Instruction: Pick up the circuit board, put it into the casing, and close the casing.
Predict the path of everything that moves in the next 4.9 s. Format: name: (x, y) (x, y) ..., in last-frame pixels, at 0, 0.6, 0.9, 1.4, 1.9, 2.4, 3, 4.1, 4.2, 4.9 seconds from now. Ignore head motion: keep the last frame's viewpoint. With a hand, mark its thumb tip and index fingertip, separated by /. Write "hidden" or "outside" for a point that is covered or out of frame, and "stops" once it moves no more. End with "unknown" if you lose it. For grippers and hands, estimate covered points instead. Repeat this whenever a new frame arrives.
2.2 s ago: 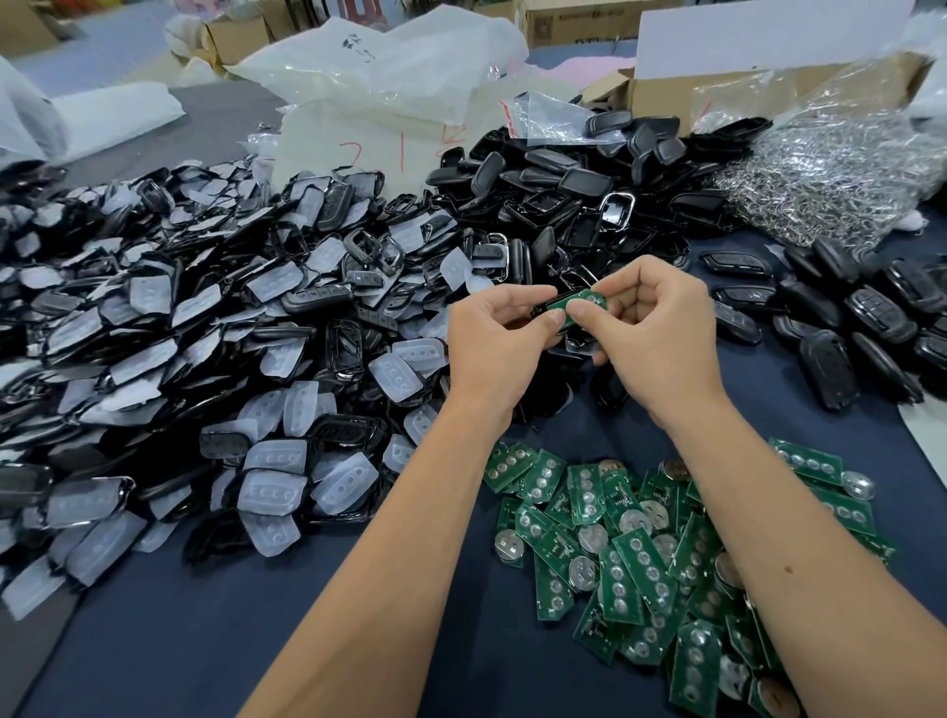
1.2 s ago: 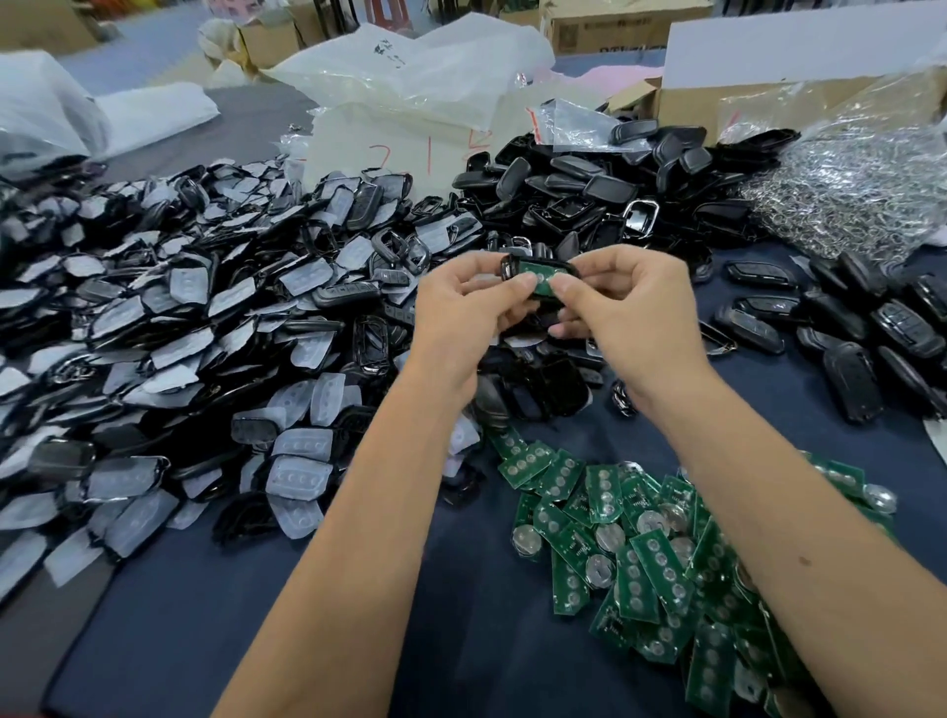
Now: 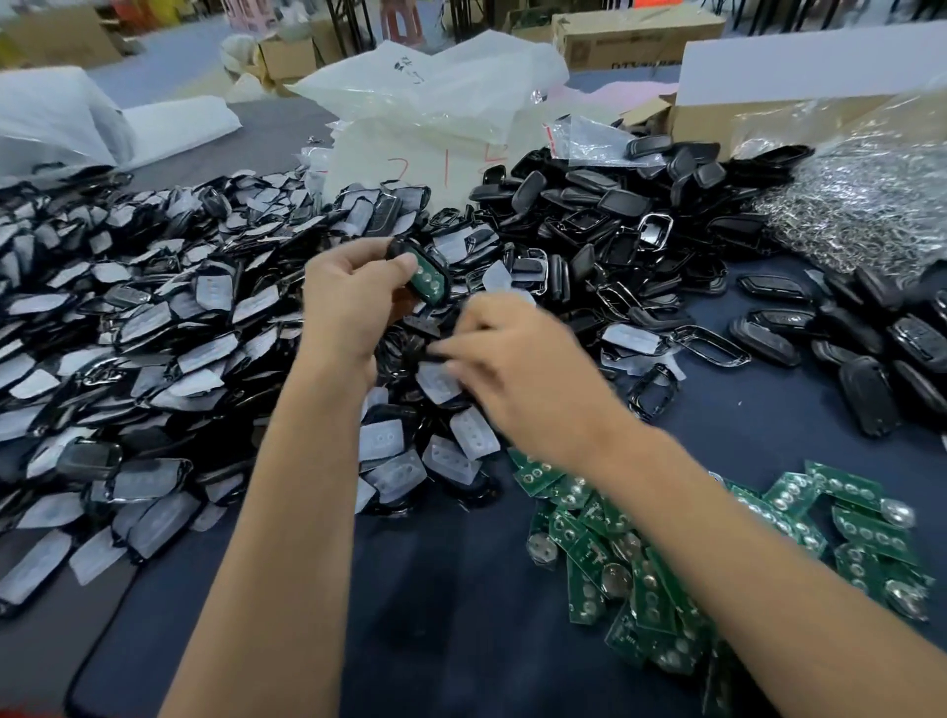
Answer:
green circuit board: (423, 277) (590, 335) (668, 363) (668, 363) (668, 363) (668, 363) (668, 363) (637, 318) (642, 316) hidden
black key fob casing half: (419, 274) (657, 348) (663, 371) (663, 371) (663, 371) (663, 371) (663, 371) (634, 321) (639, 319) (689, 321)
black key fob cover with button pad: (432, 352) (679, 295) (670, 298) (666, 311) (667, 312) (662, 304) (689, 309) (664, 325) (664, 325) (676, 317)
left hand: (410, 261)/(411, 252) (629, 322)/(635, 305) (635, 320)/(638, 310) (648, 335)/(649, 330) (636, 316)/(651, 331) (639, 312)/(636, 323) (643, 344)/(613, 340) (605, 324)/(591, 310) (606, 327)/(597, 312) (658, 336)/(663, 320)
right hand: (448, 361)/(434, 348) (676, 307)/(692, 299) (673, 311)/(678, 297) (680, 315)/(686, 284) (684, 320)/(676, 294) (667, 304)/(667, 303) (711, 300)/(702, 290) (684, 320)/(660, 304) (685, 321)/(661, 307) (677, 318)/(677, 312)

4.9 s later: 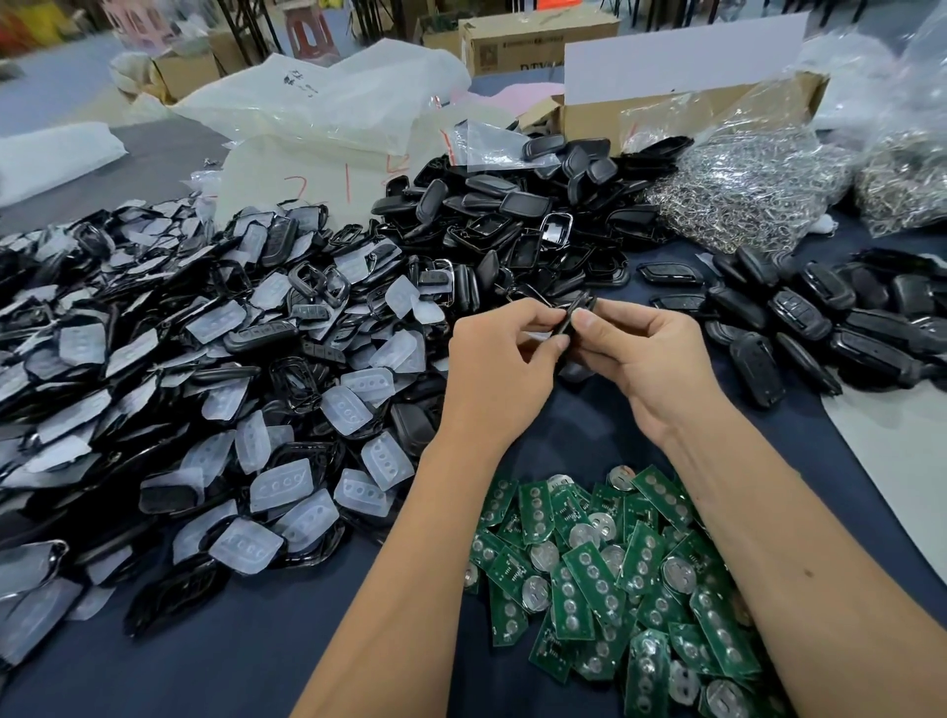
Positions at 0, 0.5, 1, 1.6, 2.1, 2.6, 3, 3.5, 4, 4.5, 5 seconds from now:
black key fob casing half: (562, 326) (564, 325) (573, 329) (570, 335) (571, 340) (550, 310) (548, 323) (547, 323) (549, 319) (545, 315) (553, 310)
black key fob cover with button pad: (573, 315) (569, 318) (575, 323) (573, 330) (573, 336) (547, 306) (546, 319) (546, 318) (549, 314) (545, 310) (552, 305)
left hand: (559, 336)/(561, 320) (549, 348)/(552, 316) (549, 348)/(547, 327) (542, 355)/(538, 338) (557, 366)/(540, 334) (552, 343)/(536, 301) (554, 346)/(540, 326) (553, 344)/(537, 331) (553, 339)/(543, 314) (533, 319)/(536, 306) (532, 318)/(536, 313)
right hand: (574, 317)/(573, 311) (572, 325)/(580, 282) (575, 334)/(575, 311) (566, 343)/(570, 323) (556, 353)/(557, 335) (566, 321)/(569, 295) (570, 309)/(557, 327) (571, 300)/(588, 352) (571, 302)/(571, 337) (561, 316)/(563, 337) (550, 345)/(555, 303)

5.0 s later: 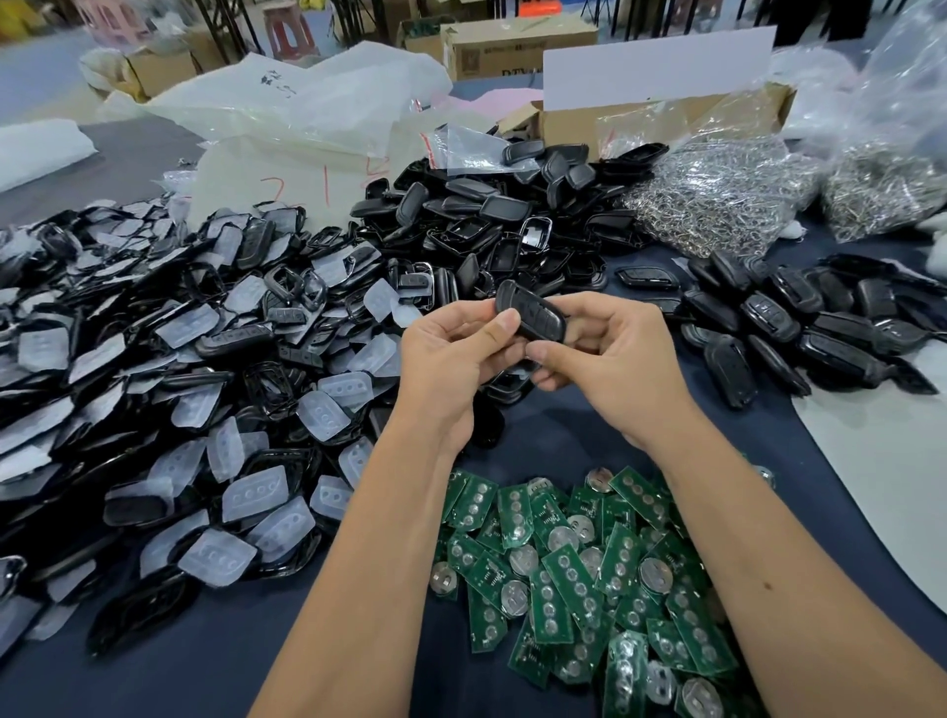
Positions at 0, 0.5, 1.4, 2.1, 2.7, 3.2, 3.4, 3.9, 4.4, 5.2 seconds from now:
black key fob casing half: (530, 314) (586, 309) hidden hidden hidden (683, 339) stops
black key fob cover with button pad: (530, 309) (588, 306) hidden hidden hidden (683, 336) stops
green circuit board: hidden hidden hidden (578, 393) (560, 284) (520, 322) (511, 334) (508, 341) (509, 343) (504, 333)
black key fob casing half: hidden hidden hidden hidden (479, 335) (504, 339) (499, 343) (500, 350) (505, 348) (501, 333)
left hand: (511, 321)/(515, 316) (565, 303)/(574, 317) (472, 329)/(475, 316) (482, 355)/(481, 352) (461, 338)/(454, 339) (470, 339)/(490, 327) (475, 339)/(495, 325) (477, 341)/(496, 329) (503, 346)/(498, 330) (500, 336)/(477, 330)
right hand: (529, 348)/(534, 307) (567, 328)/(576, 284) (565, 425)/(599, 417) (566, 371)/(582, 372) (562, 289)/(569, 285) (538, 313)/(542, 316) (528, 324)/(530, 327) (526, 330)/(531, 332) (523, 330)/(539, 336) (518, 331)/(520, 325)

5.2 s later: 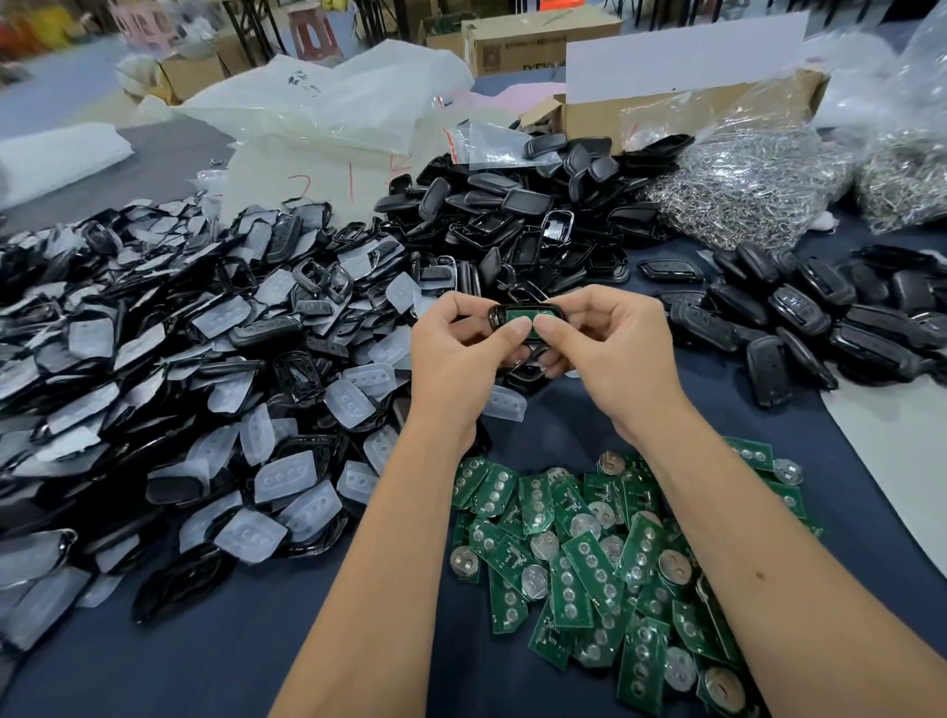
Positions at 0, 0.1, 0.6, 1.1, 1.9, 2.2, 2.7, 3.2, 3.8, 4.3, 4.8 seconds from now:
green circuit board: (527, 321) (523, 317) (538, 398) (538, 398) (538, 398) (538, 398) (519, 363) (500, 331) (500, 330) hidden hidden
black key fob casing half: (524, 321) (519, 317) (538, 402) (538, 402) (538, 402) (538, 402) (555, 401) (500, 332) (500, 333) (537, 338) (548, 338)
black key fob cover with button pad: hidden hidden (552, 330) (550, 323) (560, 303) (540, 298) (590, 292) (558, 317) (541, 330) (546, 329) (555, 333)
left hand: (522, 327)/(499, 321) (512, 323)/(491, 320) (544, 363)/(549, 344) (526, 326)/(534, 315) (536, 310)/(543, 324) (537, 319)/(535, 333) (565, 404)/(531, 381) (498, 311)/(493, 330) (498, 335)/(497, 337) (543, 330)/(538, 327) (568, 352)/(565, 326)
right hand: (539, 322)/(542, 315) (545, 306)/(545, 308) (571, 350)/(557, 318) (557, 323)/(544, 320) (575, 307)/(579, 286) (556, 303)/(559, 305) (601, 279)/(590, 280) (570, 306)/(557, 299) (559, 319)/(540, 313) (559, 322)/(555, 322) (554, 317)/(560, 320)

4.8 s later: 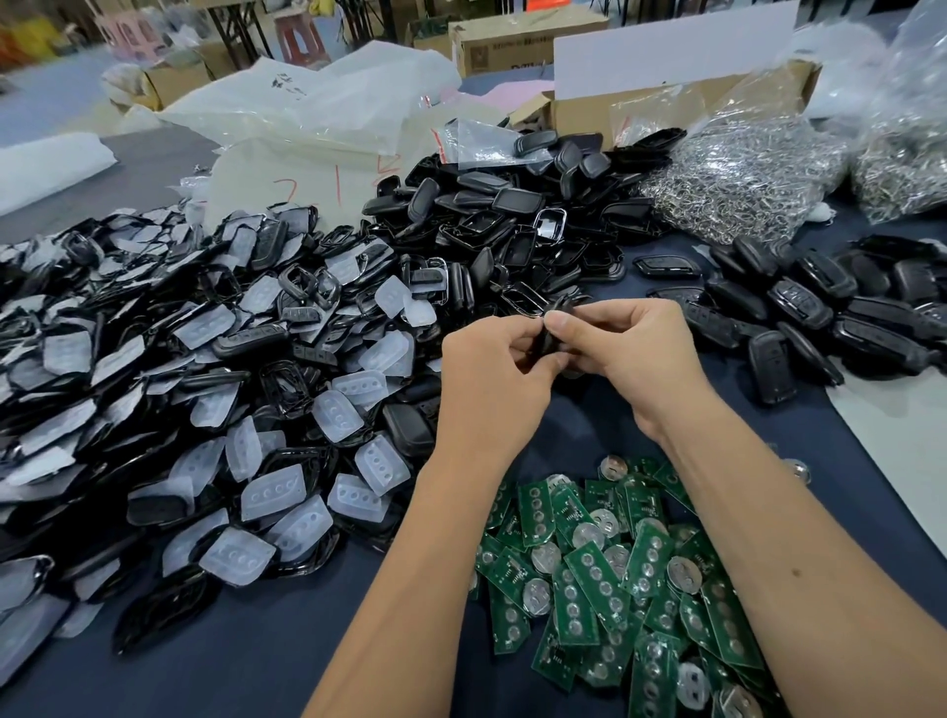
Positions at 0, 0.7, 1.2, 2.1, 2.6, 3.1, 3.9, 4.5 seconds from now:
black key fob casing half: (543, 340) (546, 338) (554, 350) (550, 343) (549, 338) (530, 321) (540, 325) (542, 335)
black key fob cover with button pad: (550, 335) (551, 331) (556, 344) (552, 336) (551, 332) (528, 319) (537, 325) (542, 330)
left hand: (564, 354)/(561, 327) (546, 348)/(548, 335) (532, 372)/(543, 336) (531, 363)/(523, 321) (520, 362)/(523, 326) (548, 355)/(519, 342) (550, 357)/(532, 344) (527, 347)/(517, 326)
right hand: (549, 318)/(555, 321) (556, 301)/(558, 301) (549, 355)/(546, 330) (543, 352)/(533, 321) (536, 351)/(535, 274) (549, 302)/(541, 321) (555, 301)/(578, 347) (541, 364)/(551, 342)

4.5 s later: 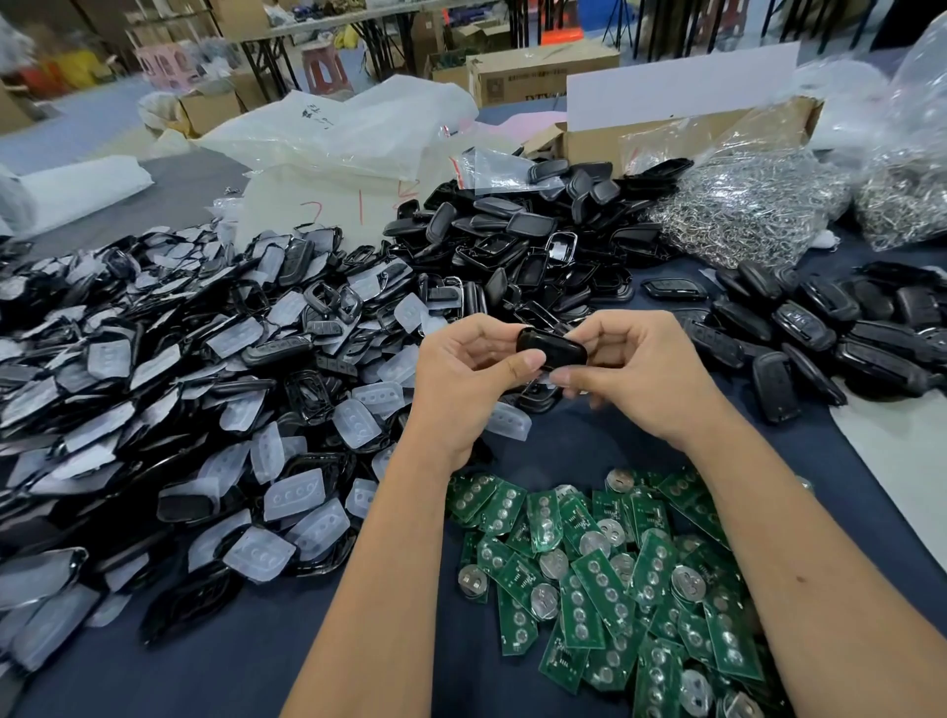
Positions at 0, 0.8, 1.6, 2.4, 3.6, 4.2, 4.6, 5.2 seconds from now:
black key fob casing half: (552, 351) (760, 287) (765, 339) stops
black key fob cover with button pad: (552, 346) (760, 284) (765, 334) stops
green circuit board: hidden hidden (614, 513) (613, 327) (564, 344) (559, 343) (562, 348) (547, 342)
black key fob casing half: hidden hidden hidden (539, 271) (547, 355) (546, 356) (551, 357) (538, 345)
left hand: (538, 362)/(528, 341) (703, 334)/(695, 320) (525, 300)/(519, 290) (545, 263)/(541, 278) (521, 352)/(544, 340) (524, 346)/(545, 334) (537, 352)/(545, 340) (533, 350)/(527, 338)
right hand: (551, 379)/(560, 358) (779, 276)/(798, 273) (596, 495)/(608, 484) (607, 339)/(598, 322) (563, 335)/(582, 341) (563, 332)/(580, 340) (557, 339)/(577, 348) (549, 338)/(592, 341)

